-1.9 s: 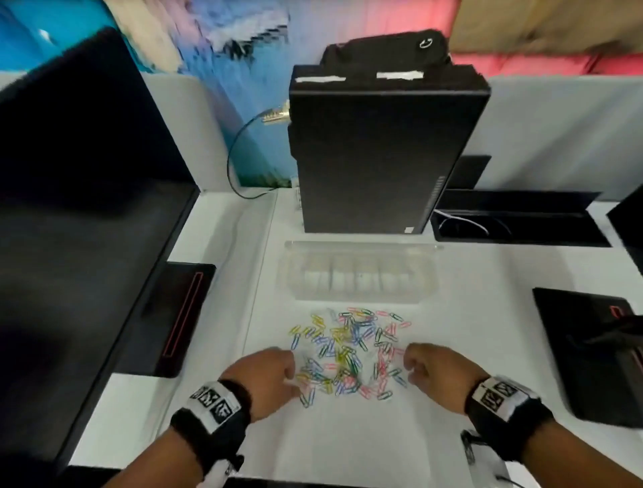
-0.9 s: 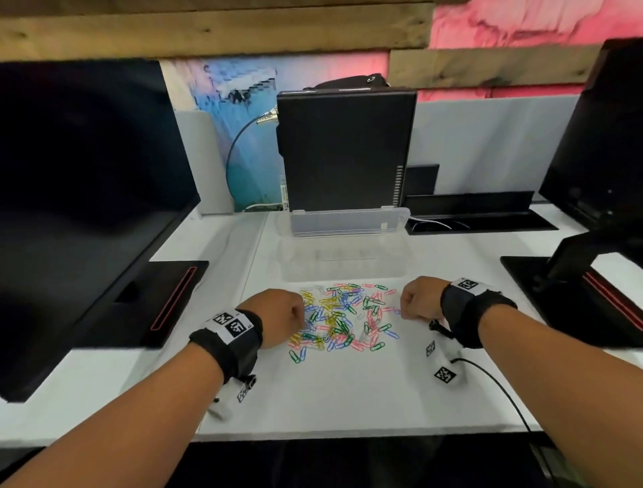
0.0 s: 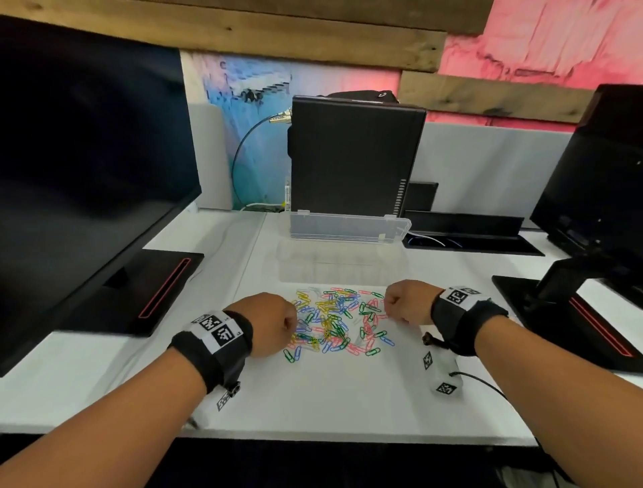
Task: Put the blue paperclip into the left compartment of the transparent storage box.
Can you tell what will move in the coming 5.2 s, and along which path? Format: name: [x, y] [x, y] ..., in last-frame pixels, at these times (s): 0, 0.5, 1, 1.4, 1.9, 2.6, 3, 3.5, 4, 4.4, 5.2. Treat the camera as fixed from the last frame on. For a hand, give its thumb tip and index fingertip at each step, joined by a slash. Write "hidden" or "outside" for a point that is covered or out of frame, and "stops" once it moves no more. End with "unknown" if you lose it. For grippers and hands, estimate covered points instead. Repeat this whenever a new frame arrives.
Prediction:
blue paperclip: [387, 341] [385, 338] [383, 334] [334, 265] [319, 268] [299, 271] stops
left hand: [285, 325]/[292, 335] [307, 337]/[309, 337] [305, 346]/[293, 346] [298, 319]/[300, 316] [283, 240]/[291, 230] [281, 305]/[273, 306] [282, 291]/[287, 290] [292, 300]/[299, 305] [293, 302]/[288, 308] [276, 308]/[280, 309] [282, 274]/[271, 288]
right hand: [389, 303]/[390, 309] [386, 327]/[395, 325] [390, 338]/[398, 336] [337, 262]/[341, 267] [305, 237]/[298, 232] [360, 289]/[354, 293] [363, 303]/[356, 303] [343, 295]/[341, 301] [315, 297]/[311, 306] [314, 308]/[311, 309] [305, 307]/[310, 308]

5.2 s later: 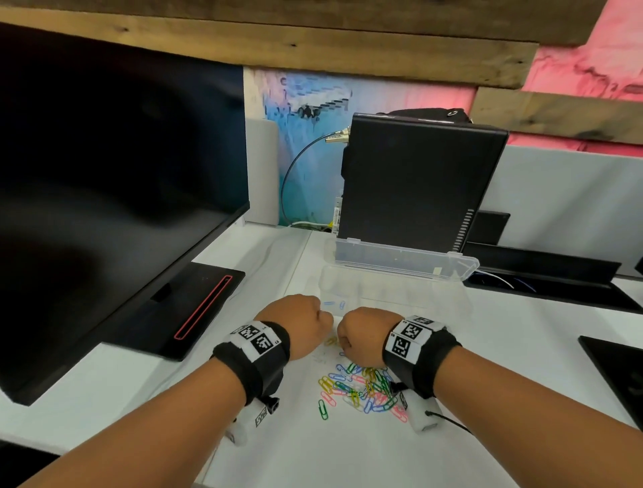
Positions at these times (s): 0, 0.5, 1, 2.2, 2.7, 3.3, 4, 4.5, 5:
left hand: [324, 309]/[310, 325] [336, 269]/[321, 277] [323, 269]/[317, 278] [338, 370]/[349, 354] [338, 351]/[342, 350] [329, 346]/[347, 332] [331, 354]/[328, 354] [339, 343]/[323, 351] [334, 331]/[335, 333]
right hand: [346, 350]/[351, 350] [356, 304]/[357, 307] [348, 271]/[344, 269] [417, 346]/[401, 344] [408, 348]/[408, 347] [428, 334]/[419, 324] [364, 362]/[359, 362] [367, 312]/[370, 312] [355, 272]/[347, 269]

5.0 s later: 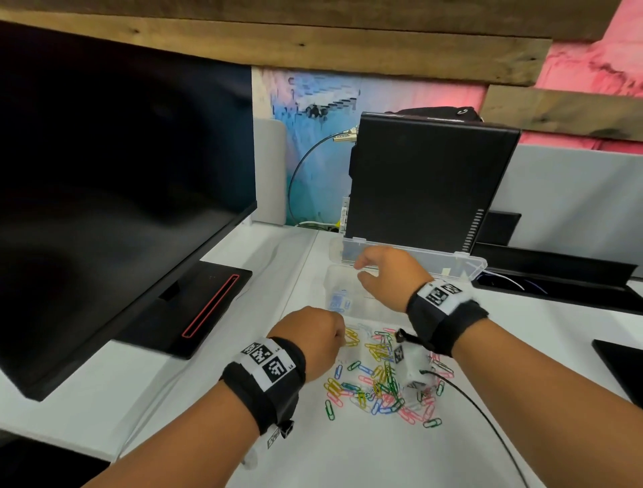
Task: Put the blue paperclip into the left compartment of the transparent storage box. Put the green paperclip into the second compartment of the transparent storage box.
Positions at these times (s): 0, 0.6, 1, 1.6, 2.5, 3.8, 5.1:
left hand: [341, 331]/[342, 333] [340, 265]/[342, 275] [336, 349]/[332, 346] [313, 355]/[312, 359] [306, 358]/[298, 355] [325, 352]/[318, 349] [331, 310]/[330, 314]
right hand: [362, 272]/[355, 268] [495, 400]/[492, 383] [499, 404]/[512, 394] [423, 339]/[421, 342] [349, 338]/[349, 347] [378, 269]/[362, 264] [499, 399]/[518, 342]

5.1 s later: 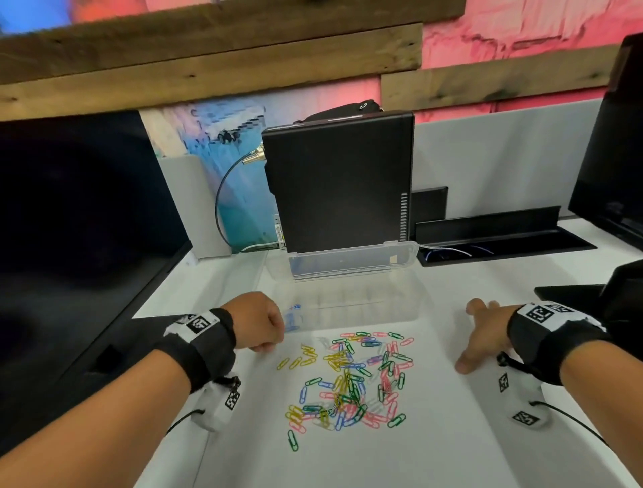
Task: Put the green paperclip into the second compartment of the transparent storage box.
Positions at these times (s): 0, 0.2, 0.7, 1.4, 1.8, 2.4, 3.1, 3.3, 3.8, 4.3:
silver paperclip: hidden hidden hidden hidden hidden hidden hidden [419, 357] [400, 373] [359, 314]
left hand: [279, 334]/[279, 338] [278, 355]/[269, 351] [310, 293]/[311, 296] [289, 392]/[325, 384] [301, 409]/[301, 415] [300, 400]/[308, 399] [301, 411]/[305, 405] [297, 387]/[315, 384] [312, 404]/[316, 406] [304, 405]/[317, 395]
right hand: [455, 375]/[468, 311] [454, 374]/[468, 312] [453, 375]/[468, 312] [390, 386]/[381, 367] [375, 408]/[375, 408] [388, 384]/[379, 385] [387, 389]/[392, 388] [416, 365]/[420, 349] [394, 342]/[388, 353] [355, 312]/[340, 298]

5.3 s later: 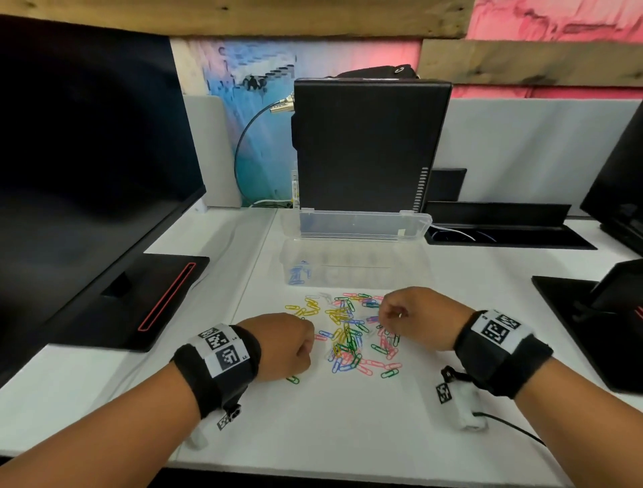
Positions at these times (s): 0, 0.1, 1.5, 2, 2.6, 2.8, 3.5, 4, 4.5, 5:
left hand: [304, 353]/[303, 352] [305, 348]/[304, 349] [314, 302]/[313, 297] [299, 317]/[307, 321] [292, 317]/[311, 298] [291, 315]/[319, 296] [300, 309]/[309, 307] [299, 297]/[303, 300] [316, 235]/[322, 244] [306, 314]/[303, 316]
right hand: [386, 319]/[382, 325] [386, 324]/[376, 332] [406, 288]/[405, 294] [332, 287]/[330, 292] [344, 281]/[347, 281] [369, 267]/[368, 269] [324, 230]/[315, 231] [410, 295]/[405, 302] [399, 311]/[408, 308] [392, 300]/[391, 301]

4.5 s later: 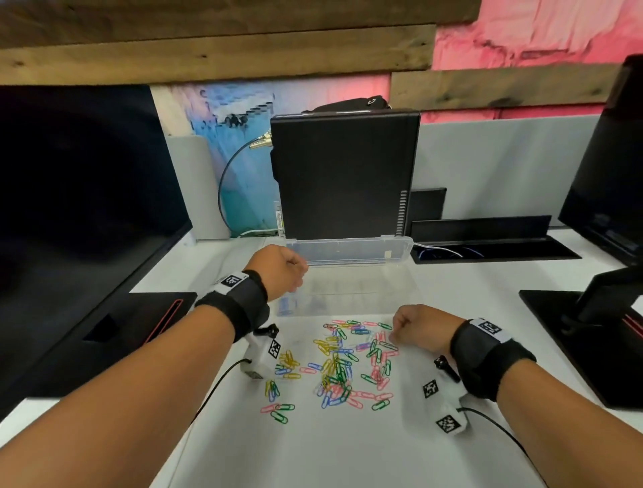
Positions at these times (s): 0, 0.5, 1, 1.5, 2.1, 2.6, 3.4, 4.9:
left hand: [300, 265]/[306, 274] [293, 347]/[291, 348] [301, 333]/[299, 332] [307, 275]/[306, 269] [277, 354]/[283, 353] [285, 372]/[280, 371] [271, 346]/[289, 346] [270, 389]/[267, 385]
right hand: [388, 337]/[397, 333] [380, 326]/[380, 327] [371, 338]/[378, 333] [379, 329]/[389, 326] [323, 269]/[324, 274] [326, 352]/[321, 357] [318, 356]/[317, 357] [325, 392]/[326, 398]

